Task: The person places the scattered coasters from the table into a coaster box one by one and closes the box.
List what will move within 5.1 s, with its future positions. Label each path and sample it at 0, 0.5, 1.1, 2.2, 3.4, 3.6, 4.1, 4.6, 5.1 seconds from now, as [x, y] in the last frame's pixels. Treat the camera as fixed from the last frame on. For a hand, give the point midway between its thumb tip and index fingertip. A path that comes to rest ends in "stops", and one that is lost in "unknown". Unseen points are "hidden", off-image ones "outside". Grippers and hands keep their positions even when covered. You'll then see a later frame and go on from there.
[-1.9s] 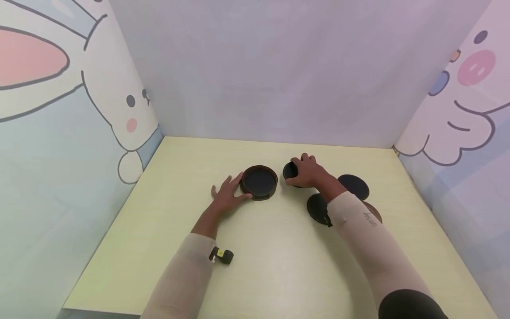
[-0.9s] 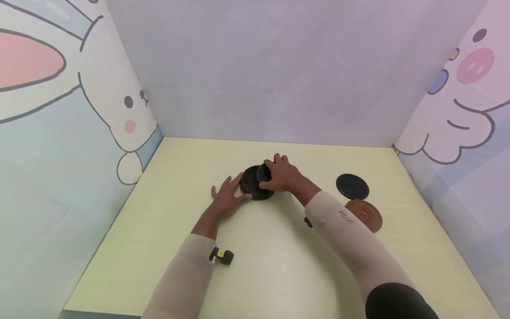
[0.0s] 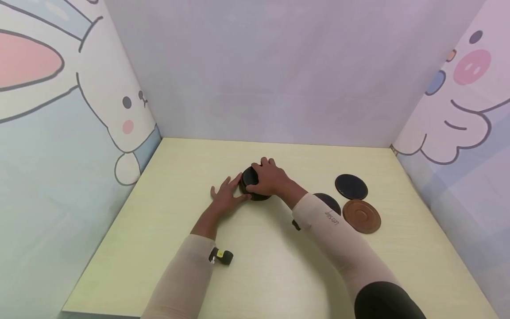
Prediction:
round black coaster: [328, 204] [328, 204] [328, 204] [328, 204] [328, 204] [328, 204] [328, 204] [317, 203] [318, 206]
right hand: [249, 177] [248, 178] [249, 179] [261, 177] [301, 189] [307, 191] [314, 202] [316, 206] [315, 209]

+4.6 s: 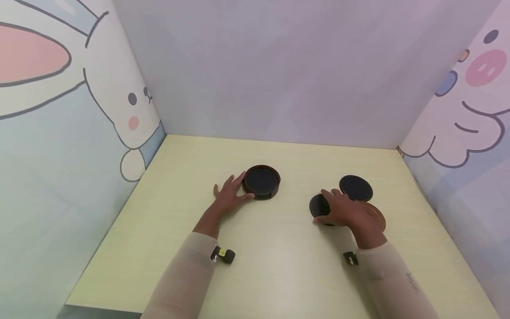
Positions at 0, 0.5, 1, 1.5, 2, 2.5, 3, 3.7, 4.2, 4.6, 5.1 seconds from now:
round black coaster: [324, 209] [325, 210] [323, 210] [320, 207] [317, 202] [309, 195] [295, 192] [275, 184] [265, 180] [261, 180] [259, 180]
right hand: [320, 207] [319, 209] [317, 207] [316, 203] [312, 200] [303, 195] [289, 191] [270, 182] [258, 178] [253, 177] [251, 178]

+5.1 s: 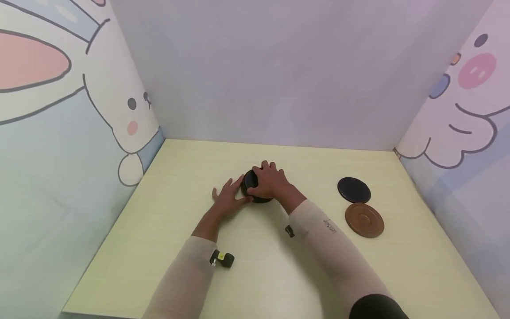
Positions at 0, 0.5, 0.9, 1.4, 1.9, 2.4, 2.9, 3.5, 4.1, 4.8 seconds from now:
right hand: [250, 180] [250, 180] [250, 181] [253, 180] [270, 171] [284, 170] [302, 168] [327, 177] [339, 186] [347, 189]

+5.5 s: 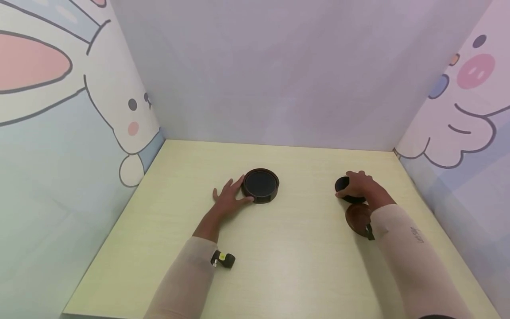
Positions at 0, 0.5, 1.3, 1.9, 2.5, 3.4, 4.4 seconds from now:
round black coaster: [350, 190] [349, 187] [337, 184] [324, 182] [306, 179] [277, 176] [259, 181]
right hand: [346, 185] [343, 184] [333, 179] [318, 179] [300, 176] [270, 174] [252, 179]

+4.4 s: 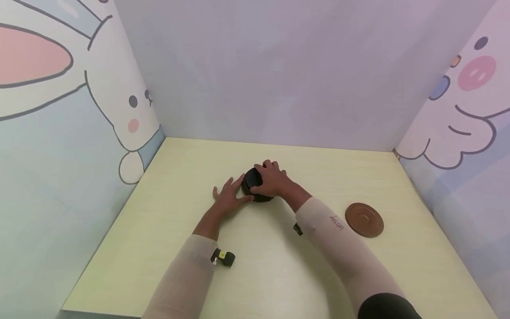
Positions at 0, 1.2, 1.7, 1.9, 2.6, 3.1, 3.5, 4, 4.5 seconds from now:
right hand: [252, 178] [255, 173] [263, 165] [269, 164] [296, 170] [329, 180] [340, 191] [352, 205] [359, 218]

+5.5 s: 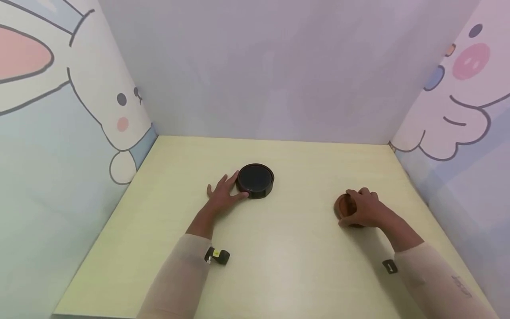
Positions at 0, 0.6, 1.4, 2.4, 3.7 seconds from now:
round brown wooden lid: [351, 209] [329, 198] [313, 186] [273, 171] [251, 174]
right hand: [346, 209] [326, 197] [310, 185] [268, 170] [246, 174]

